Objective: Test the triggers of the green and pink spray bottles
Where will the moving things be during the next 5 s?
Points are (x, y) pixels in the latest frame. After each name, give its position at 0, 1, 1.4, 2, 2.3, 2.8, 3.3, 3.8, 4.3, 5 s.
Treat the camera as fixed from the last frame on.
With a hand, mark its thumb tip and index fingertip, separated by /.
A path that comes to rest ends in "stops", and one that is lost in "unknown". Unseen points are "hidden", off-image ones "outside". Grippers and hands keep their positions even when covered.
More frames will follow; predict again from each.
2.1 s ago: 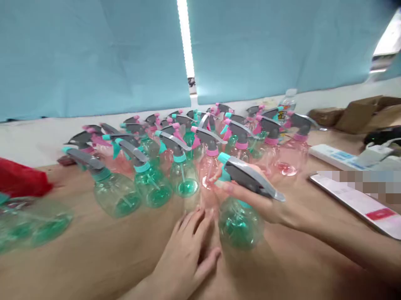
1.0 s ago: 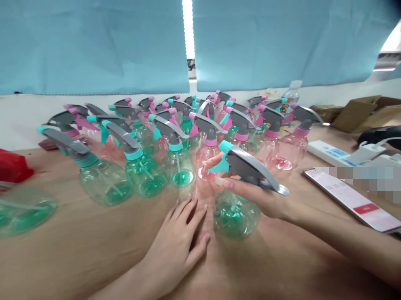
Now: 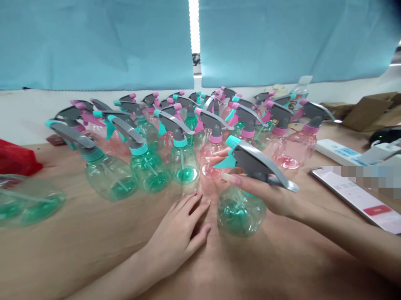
right hand: (224, 179)/(220, 168) (225, 177)/(219, 163) (224, 176)/(217, 162) (226, 174)/(244, 179) (225, 176)/(228, 178) (224, 176)/(231, 182) (224, 174)/(210, 151) (224, 175)/(213, 165) (224, 175)/(215, 168) (223, 175)/(227, 183)

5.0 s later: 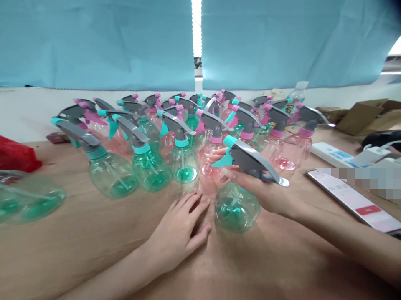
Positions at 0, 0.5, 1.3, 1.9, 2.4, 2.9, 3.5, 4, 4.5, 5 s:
right hand: (223, 173)/(227, 181) (226, 172)/(236, 176) (226, 174)/(236, 178) (226, 173)/(239, 178) (226, 174)/(241, 182) (228, 174)/(240, 181) (225, 172)/(239, 182) (227, 174)/(224, 168) (226, 175)/(223, 168) (226, 173)/(228, 173)

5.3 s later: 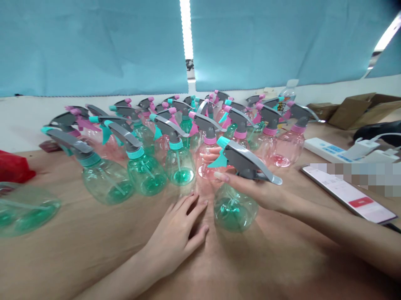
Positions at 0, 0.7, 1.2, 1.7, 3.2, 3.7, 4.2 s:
green spray bottle with grey trigger head: (236, 194) (237, 193) (237, 193) (235, 192) hidden (232, 183) (231, 181)
right hand: (216, 175)/(219, 176) (216, 180)/(223, 180) (220, 181)/(222, 180) (224, 183)/(217, 176) unknown

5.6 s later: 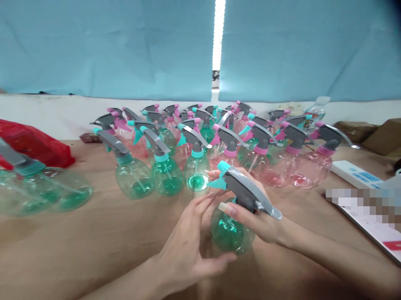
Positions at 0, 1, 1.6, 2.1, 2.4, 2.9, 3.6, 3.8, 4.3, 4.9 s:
green spray bottle with grey trigger head: (236, 214) (91, 209) (94, 185) (95, 181) stops
green spray bottle with grey trigger head: (131, 170) (131, 170) (131, 170) (130, 174) (128, 181) (116, 200) (108, 208) (107, 218) (126, 227) (166, 234)
left hand: (232, 254)/(222, 199) (86, 228)/(74, 204) (88, 199)/(79, 178) (89, 193)/(79, 173) (81, 204)/(64, 180) (53, 250)/(47, 230) (77, 265)/(80, 247) (82, 261)/(83, 243) (118, 266)/(110, 222) (159, 275)/(155, 224)
right hand: (220, 207)/(219, 183) (105, 245)/(115, 218) (93, 157)/(118, 137) (111, 154)/(126, 147) (108, 160)/(121, 153) (91, 183)/(110, 179) (63, 194)/(94, 188) (63, 201)/(97, 197) (54, 230)/(91, 206) (105, 253)/(116, 204)

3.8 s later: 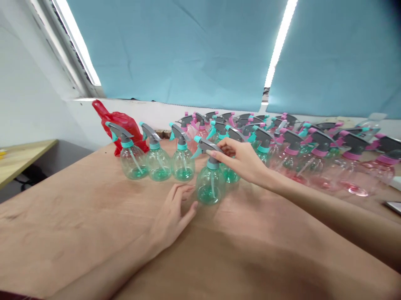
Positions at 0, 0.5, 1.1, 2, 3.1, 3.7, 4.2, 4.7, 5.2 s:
green spray bottle with grey trigger head: (211, 177) (219, 187) (248, 197) (300, 188) stops
left hand: (194, 203)/(195, 191) (221, 209)/(213, 179) (252, 220)/(244, 187) (263, 214)/(267, 200) (262, 210)/(265, 198) stops
right hand: (211, 153)/(218, 157) (221, 163)/(225, 159) (249, 181)/(239, 160) (296, 162)/(288, 160) (296, 162)/(291, 160) (299, 161)/(312, 169) (297, 161)/(290, 159) stops

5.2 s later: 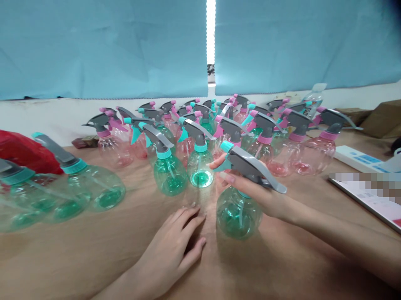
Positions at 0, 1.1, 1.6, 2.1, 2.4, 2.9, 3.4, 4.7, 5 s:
green spray bottle with grey trigger head: (241, 200) (240, 200) (245, 202) (249, 203) stops
right hand: (223, 177)/(218, 171) (223, 176)/(217, 171) (223, 177)/(241, 185) (226, 180)/(219, 171) (225, 182)/(215, 166) (227, 188)/(212, 163) (230, 188)/(211, 163) (232, 192)/(214, 171) (234, 192)/(215, 172)

